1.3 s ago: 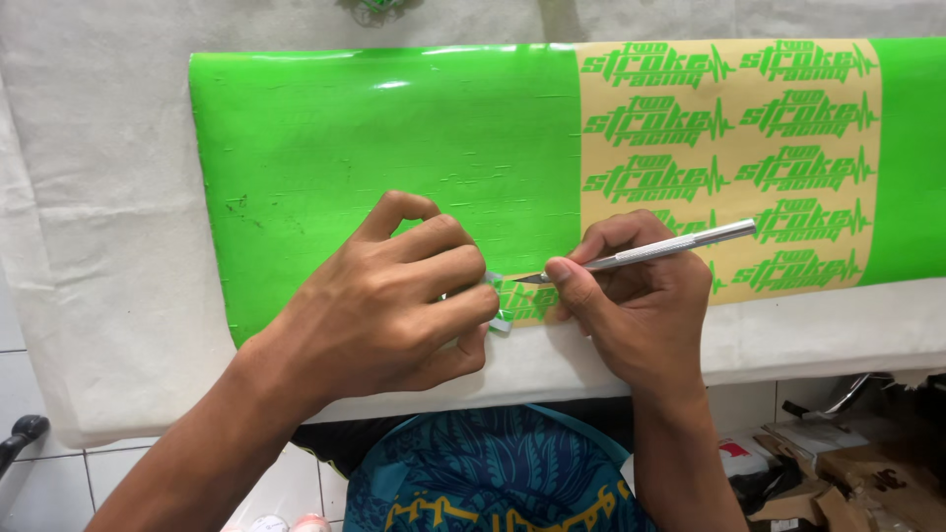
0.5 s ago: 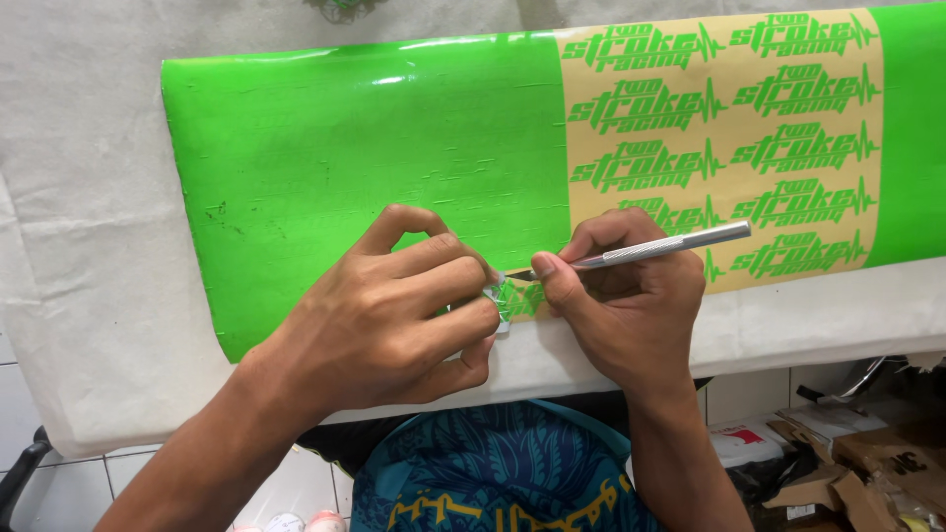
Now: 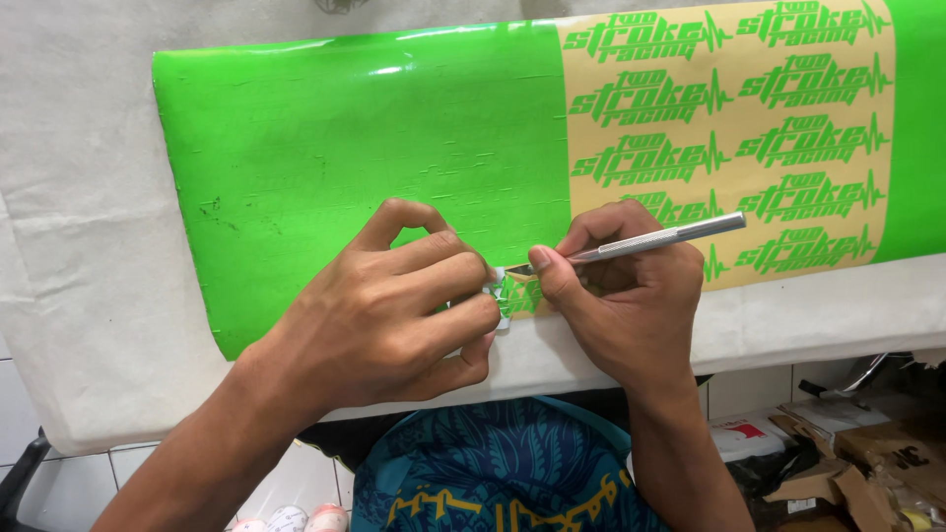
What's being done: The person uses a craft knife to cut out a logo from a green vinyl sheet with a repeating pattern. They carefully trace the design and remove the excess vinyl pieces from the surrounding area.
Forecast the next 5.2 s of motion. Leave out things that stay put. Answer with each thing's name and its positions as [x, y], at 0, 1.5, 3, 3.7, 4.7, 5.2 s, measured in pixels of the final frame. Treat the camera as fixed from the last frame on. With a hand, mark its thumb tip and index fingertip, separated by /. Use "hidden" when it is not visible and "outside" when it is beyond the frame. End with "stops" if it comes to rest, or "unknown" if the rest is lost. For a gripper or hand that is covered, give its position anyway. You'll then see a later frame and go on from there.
strip of excess green vinyl: [498, 297] [497, 292] [495, 291] [477, 294] stops
left hand: [495, 306]/[469, 321] [493, 301]/[465, 321] [489, 295]/[459, 321] [475, 285]/[435, 314] stops

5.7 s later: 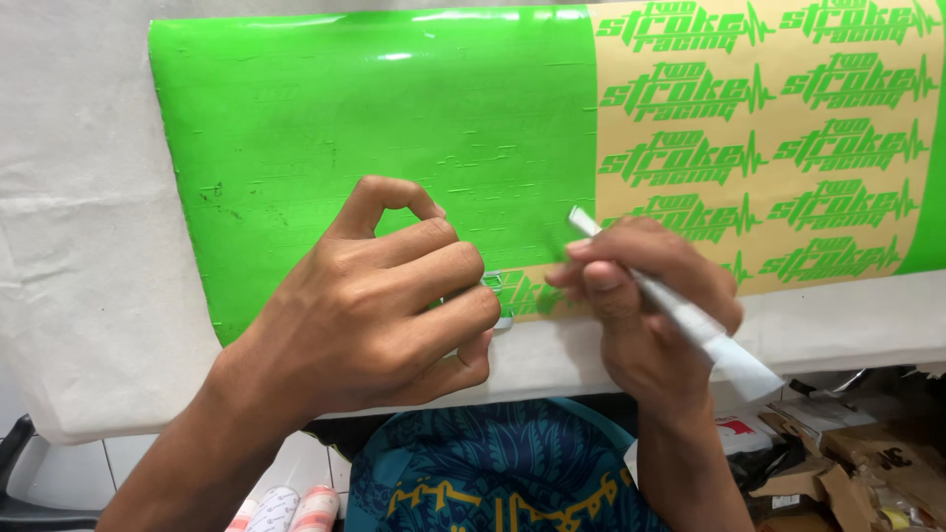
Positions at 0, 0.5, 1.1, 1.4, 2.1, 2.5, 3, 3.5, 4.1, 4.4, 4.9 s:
silver craft knife: [665, 299] [587, 241] [599, 245] [638, 260] [657, 234] [659, 241] [651, 255] [629, 254] [628, 253] [622, 274] [627, 282]
strip of excess green vinyl: [500, 296] [503, 321] [495, 315] [487, 317] [473, 330] [473, 320] [472, 322] [470, 314] [474, 314] [472, 318] [470, 321]
left hand: [490, 288]/[456, 319] [494, 300]/[462, 324] [483, 293]/[453, 323] [458, 298]/[432, 328] [469, 343]/[426, 342] [477, 355]/[430, 338] [442, 318]/[418, 336] [440, 311]/[417, 332] [446, 308]/[419, 326] [440, 309]/[422, 327] [437, 305]/[418, 322]
right hand: [601, 263]/[580, 251] [505, 261]/[546, 223] [524, 250]/[551, 222] [619, 223]/[619, 193] [578, 255]/[594, 230] [570, 249]/[608, 223] [577, 260]/[605, 263] [556, 265]/[580, 267] [555, 265]/[584, 265] [548, 289]/[571, 284] [554, 291]/[578, 287]

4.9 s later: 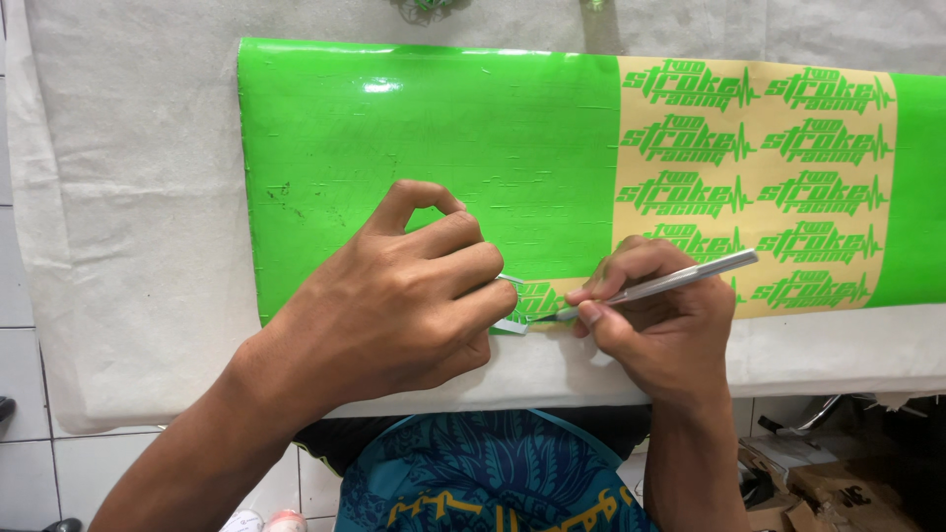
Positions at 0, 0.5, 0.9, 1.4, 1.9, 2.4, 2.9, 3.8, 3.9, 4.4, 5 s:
silver craft knife: [646, 290] [635, 283] [664, 268] stops
right hand: [580, 297]/[603, 293] [568, 296]/[599, 281] [595, 263]/[628, 266] [596, 255]/[634, 259] [591, 253]/[625, 260] [599, 257]/[629, 265] [589, 258]/[622, 265] [590, 256]/[623, 263] [590, 256]/[624, 263] [588, 259]/[622, 263] [601, 256]/[631, 261]

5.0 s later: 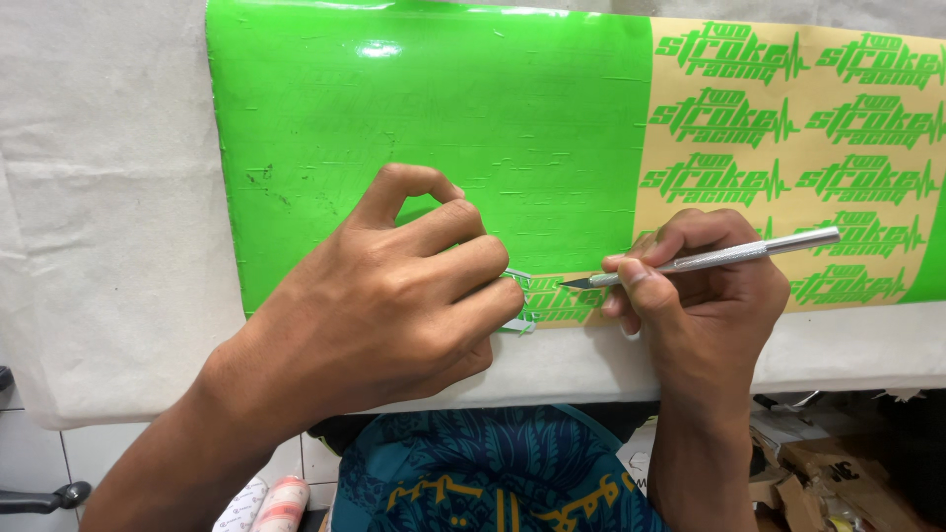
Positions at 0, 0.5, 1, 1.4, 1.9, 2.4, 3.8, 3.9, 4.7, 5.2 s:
silver craft knife: [699, 262] [696, 263] [693, 264] [702, 260] [697, 265] [695, 264] [683, 287] [703, 274] [703, 265] [696, 267]
right hand: [624, 251]/[659, 258] [614, 252]/[652, 259] [614, 254]/[646, 264] [628, 252]/[661, 259] [616, 253]/[650, 263] [614, 253]/[648, 262] [598, 286]/[629, 290] [616, 266]/[655, 271] [624, 251]/[658, 262] [610, 253]/[648, 263]

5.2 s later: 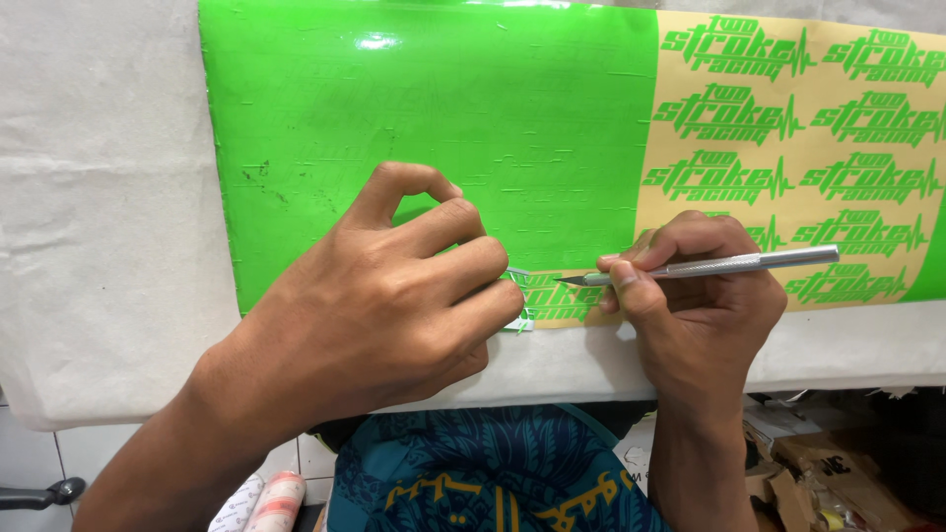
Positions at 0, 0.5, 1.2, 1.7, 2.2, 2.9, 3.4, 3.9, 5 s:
silver craft knife: [699, 267] [703, 270] [693, 281] [712, 244] [677, 242] [666, 256] [667, 256] [665, 259] [685, 259]
strip of excess green vinyl: [523, 304] [521, 304] [520, 302] [502, 308] [499, 309] [493, 305] [494, 302] [490, 302] [488, 311]
left hand: [487, 286]/[466, 311] [489, 283]/[464, 312] [486, 282]/[465, 306] [456, 289]/[435, 321] [448, 299]/[430, 322] [454, 293]/[427, 315] [455, 286]/[428, 309] [453, 285]/[425, 308] [443, 284]/[421, 311]
right hand: [612, 253]/[651, 264] [619, 258]/[656, 265] [611, 287]/[639, 280] [638, 255]/[678, 235] [598, 243]/[633, 245] [590, 252]/[619, 258] [590, 254]/[616, 259] [584, 257]/[616, 257] [615, 257]/[643, 257]

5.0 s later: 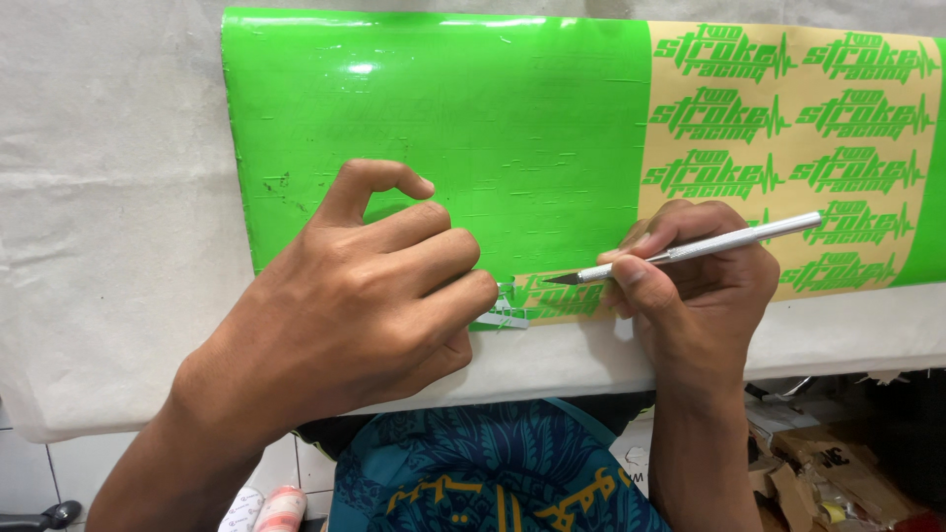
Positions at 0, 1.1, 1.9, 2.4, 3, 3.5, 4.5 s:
silver craft knife: [684, 251] [659, 275] [653, 272] [655, 274] [654, 281] [652, 281] [658, 270]
strip of excess green vinyl: [504, 306] [492, 301] [492, 302] [492, 301] [488, 298] stops
left hand: [461, 282]/[442, 308] [449, 274]/[433, 299] [451, 278]/[431, 297] [451, 274]/[430, 295] [444, 268]/[416, 300] [444, 266]/[411, 300] [446, 288]/[415, 298]
right hand: [619, 252]/[645, 251] [590, 274]/[610, 280] [586, 272]/[608, 275] [582, 282]/[610, 280] [585, 280]/[608, 283] [581, 284]/[604, 286] [581, 270]/[611, 268]

